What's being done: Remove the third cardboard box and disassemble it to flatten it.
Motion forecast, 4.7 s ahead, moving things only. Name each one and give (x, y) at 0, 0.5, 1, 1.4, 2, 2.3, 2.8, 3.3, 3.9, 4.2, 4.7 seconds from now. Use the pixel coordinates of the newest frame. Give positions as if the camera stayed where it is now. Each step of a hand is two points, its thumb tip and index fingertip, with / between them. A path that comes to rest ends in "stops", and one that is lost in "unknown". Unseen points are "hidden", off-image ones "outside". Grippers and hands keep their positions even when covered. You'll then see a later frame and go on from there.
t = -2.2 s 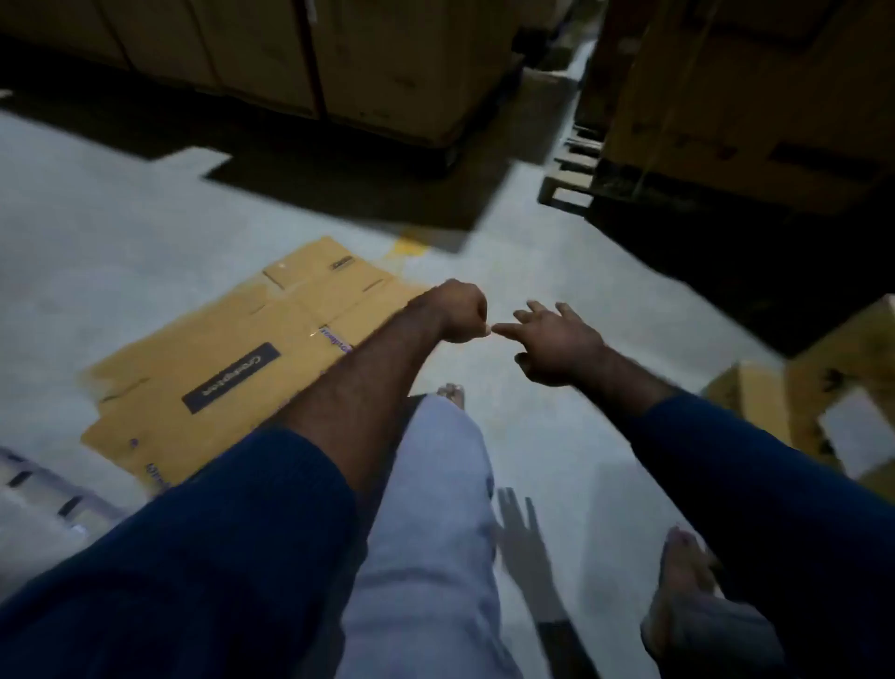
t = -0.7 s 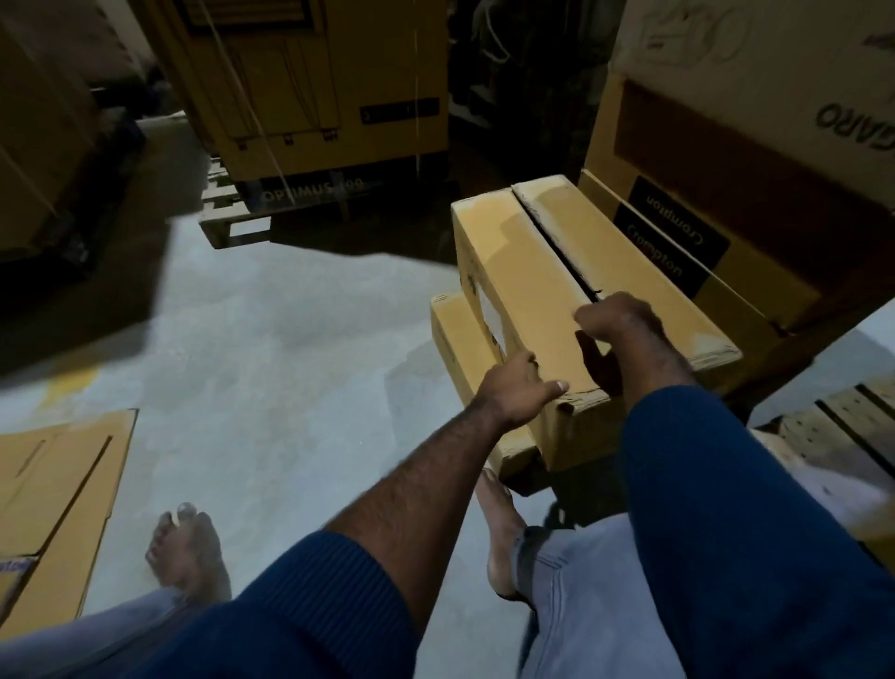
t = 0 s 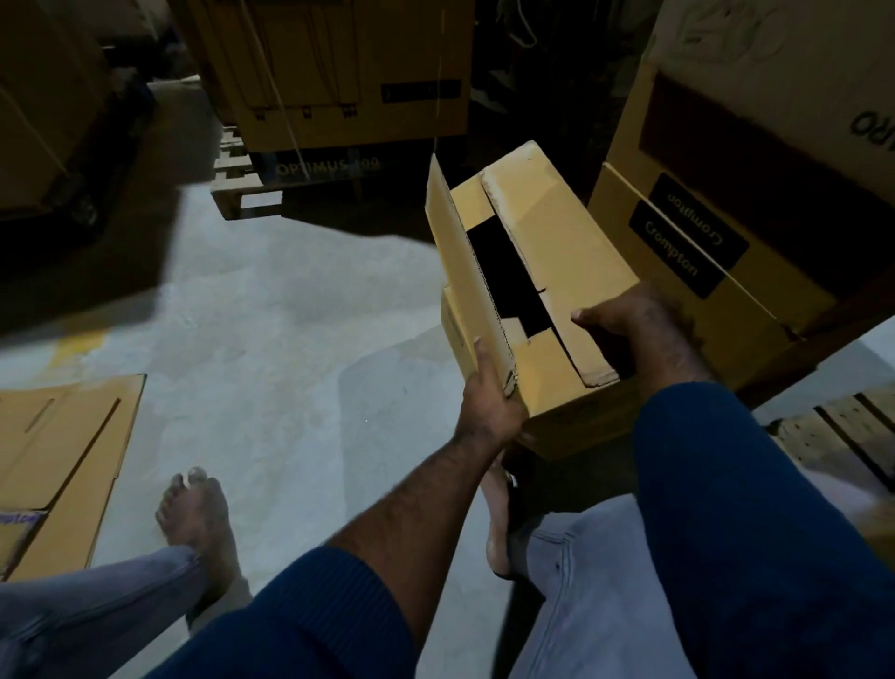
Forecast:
long brown cardboard box: (543, 297) (411, 309) (261, 419) (270, 443) (278, 432) (279, 460) (286, 474) (266, 482) (262, 479) (281, 470) (286, 465)
left hand: (531, 398)/(471, 334) (348, 375)/(327, 317) (204, 525)/(199, 451) (276, 526)/(251, 509) (271, 483)/(224, 486) (272, 513)/(207, 519) (299, 503)/(221, 492) (251, 501)/(222, 457) (162, 542)/(114, 538) (224, 566)/(232, 588) (236, 542)/(236, 545)
right hand: (565, 317)/(636, 306) (399, 344)/(463, 267) (271, 487)/(343, 418) (319, 493)/(377, 437) (317, 473)/(345, 451) (324, 502)/(352, 475) (304, 472)/(313, 443) (245, 442)/(231, 471) (218, 539)/(219, 533) (221, 539)/(243, 541) (221, 510)/(241, 511)

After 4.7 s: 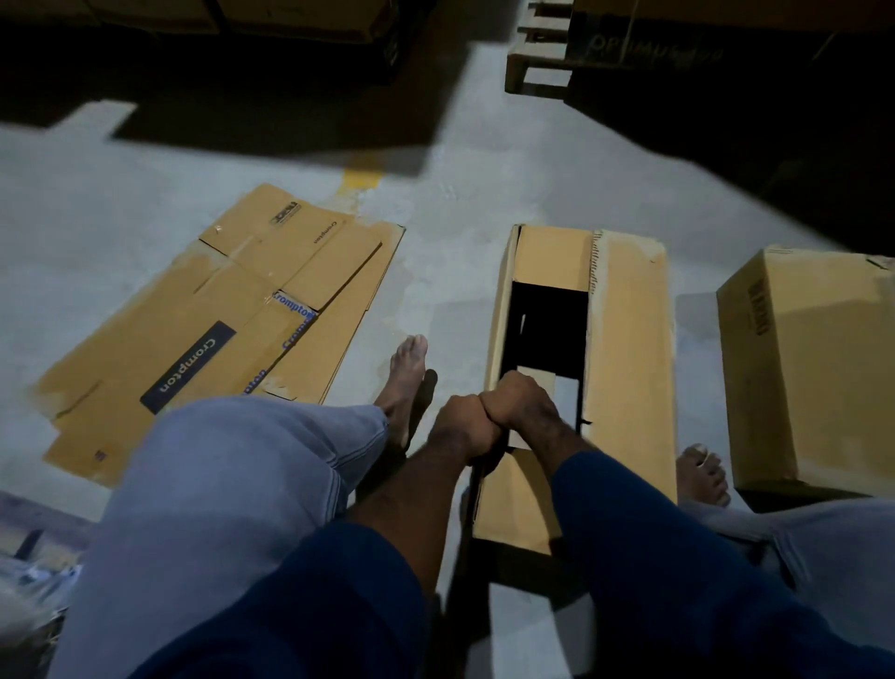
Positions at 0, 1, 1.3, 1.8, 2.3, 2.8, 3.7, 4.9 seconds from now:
long brown cardboard box: (576, 389) (562, 380) (564, 379) (566, 380) (557, 392) (576, 410) (578, 389) (573, 384)
left hand: (485, 429)/(481, 430) (503, 287)/(486, 285) (506, 286)/(494, 289) (506, 282)/(498, 291) (526, 367)/(509, 364) (549, 440)/(534, 440) (571, 458)/(554, 465) (562, 441)/(552, 438)
right hand: (483, 394)/(499, 404) (510, 268)/(522, 285) (520, 268)/(528, 277) (514, 272)/(519, 286) (535, 366)/(525, 380) (610, 439)/(652, 396) unknown

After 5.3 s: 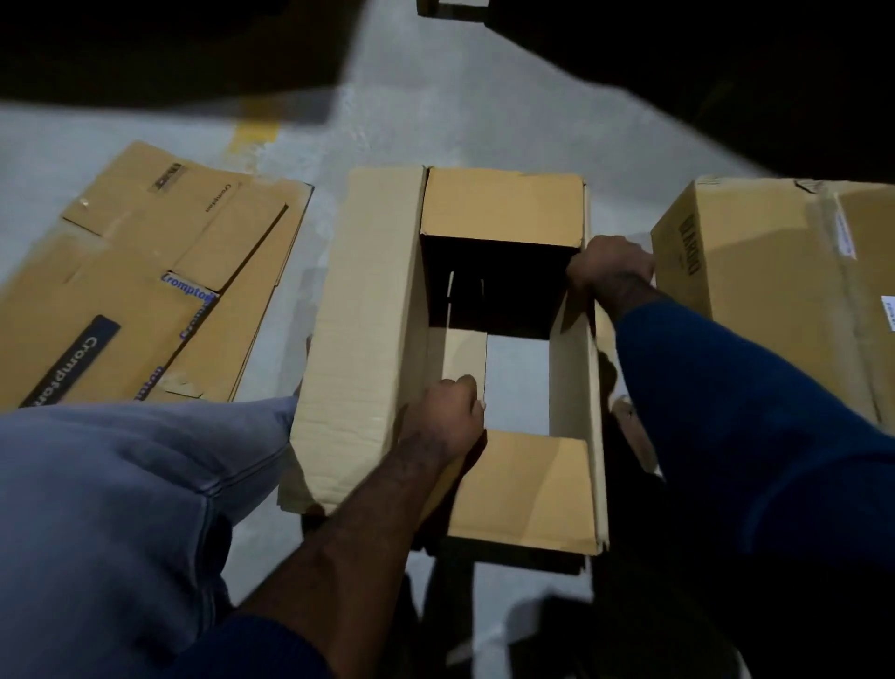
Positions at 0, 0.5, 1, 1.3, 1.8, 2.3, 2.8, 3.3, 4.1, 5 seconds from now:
long brown cardboard box: (482, 350) (485, 351) (484, 351) (483, 355) (479, 365) (476, 406) (480, 390) (480, 391) (482, 388) (491, 394)
left hand: (481, 398)/(467, 401) (481, 393)/(471, 400) (486, 411)/(473, 415) (490, 418)/(471, 422) (484, 422)/(468, 416) (428, 565)/(426, 521) (430, 540)/(430, 537) (494, 578)/(502, 558) (528, 549)/(501, 523) (397, 422)/(393, 421)
right hand: (583, 262)/(600, 268) (579, 249)/(600, 274) (576, 390)/(601, 405) (576, 394)/(591, 416) (553, 364)/(579, 389) (502, 582)/(497, 553) (502, 553)/(496, 530) (540, 562)/(531, 537) (530, 546)/(542, 509) (568, 429)/(592, 435)

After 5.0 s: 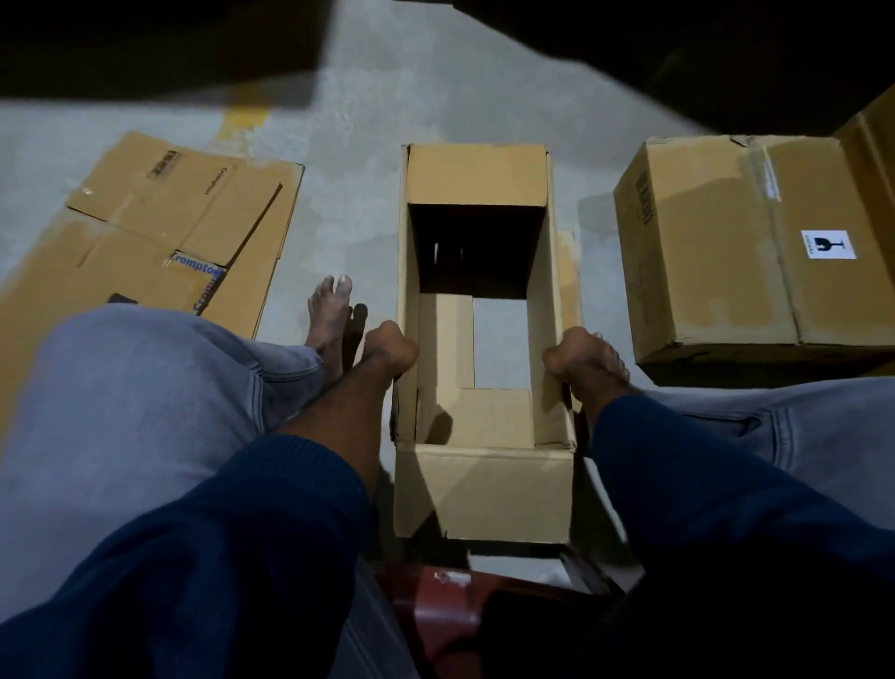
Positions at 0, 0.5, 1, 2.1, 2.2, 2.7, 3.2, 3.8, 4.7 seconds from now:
long brown cardboard box: (480, 329) (470, 377) (472, 389) (476, 352) (475, 351) (471, 346) stops
left hand: (403, 350)/(399, 352) (398, 418)/(393, 417) (400, 362)/(383, 354) (437, 246)/(450, 179) (435, 236)/(447, 188) (444, 206)/(440, 209) (468, 212)/(469, 213) (458, 213)/(466, 207) (410, 240)/(386, 196)
right hand: (546, 357)/(567, 363) (540, 425)/(546, 427) unknown

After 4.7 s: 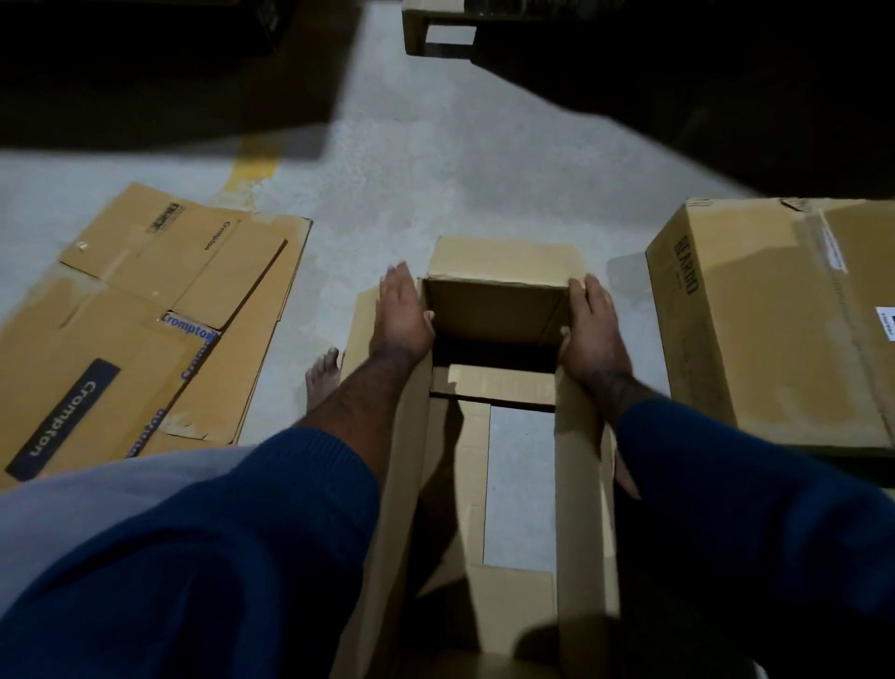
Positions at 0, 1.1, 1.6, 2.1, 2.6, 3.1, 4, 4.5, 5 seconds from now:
long brown cardboard box: (492, 448) (501, 476) (502, 372) (508, 363) (522, 382) (561, 371) (554, 334) (448, 234) (422, 289)
left hand: (426, 318)/(399, 268) (413, 454)/(398, 462) (415, 342)/(402, 326) (380, 403)/(374, 422) (402, 479)/(416, 488) (452, 479)/(455, 503) (407, 433)/(436, 450) (288, 322)/(322, 317) (454, 302)/(437, 255)
right hand: (569, 330)/(576, 280) (633, 431)/(640, 448) (584, 348)/(594, 315) (516, 412)/(531, 373) (392, 476)/(424, 478) (501, 459)/(522, 467) (533, 380)/(549, 390) (533, 290)/(531, 282) (561, 370)/(532, 366)

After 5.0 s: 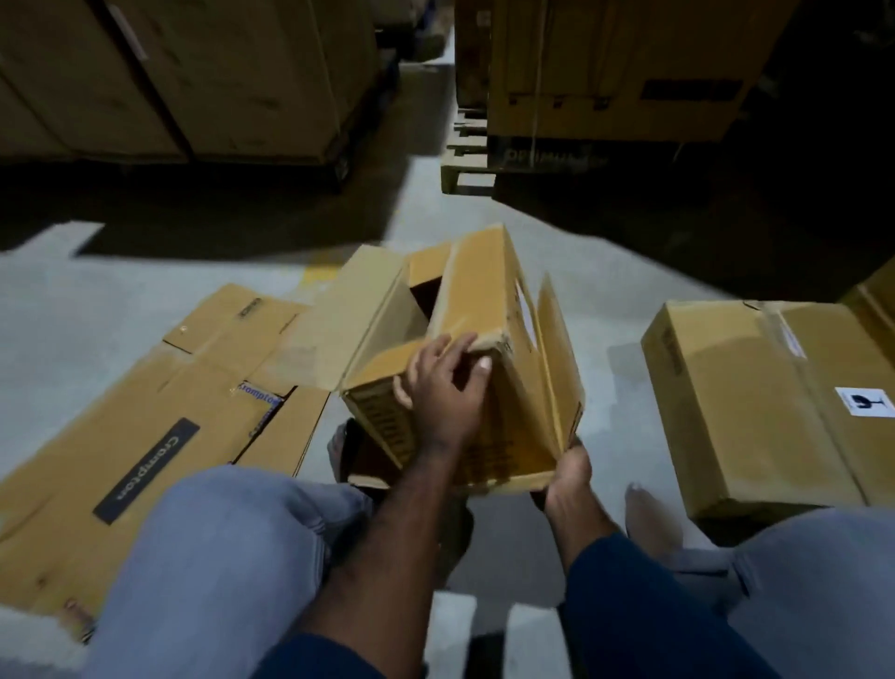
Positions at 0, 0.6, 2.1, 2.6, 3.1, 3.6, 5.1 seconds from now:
long brown cardboard box: (461, 357) (480, 387) (510, 416) (520, 410) (518, 412) (516, 415) (519, 423)
left hand: (487, 360)/(476, 332) (454, 440)/(449, 444) (457, 445)/(431, 449) (458, 452)/(448, 458) (433, 410)/(431, 412) (460, 358)/(451, 358) (460, 334)/(455, 335)
right hand: (566, 424)/(544, 424) (500, 423)/(534, 393) (470, 457)/(461, 452) (442, 393)/(459, 410) (455, 390)/(464, 405) (451, 394)/(466, 407) (468, 405)/(473, 408)

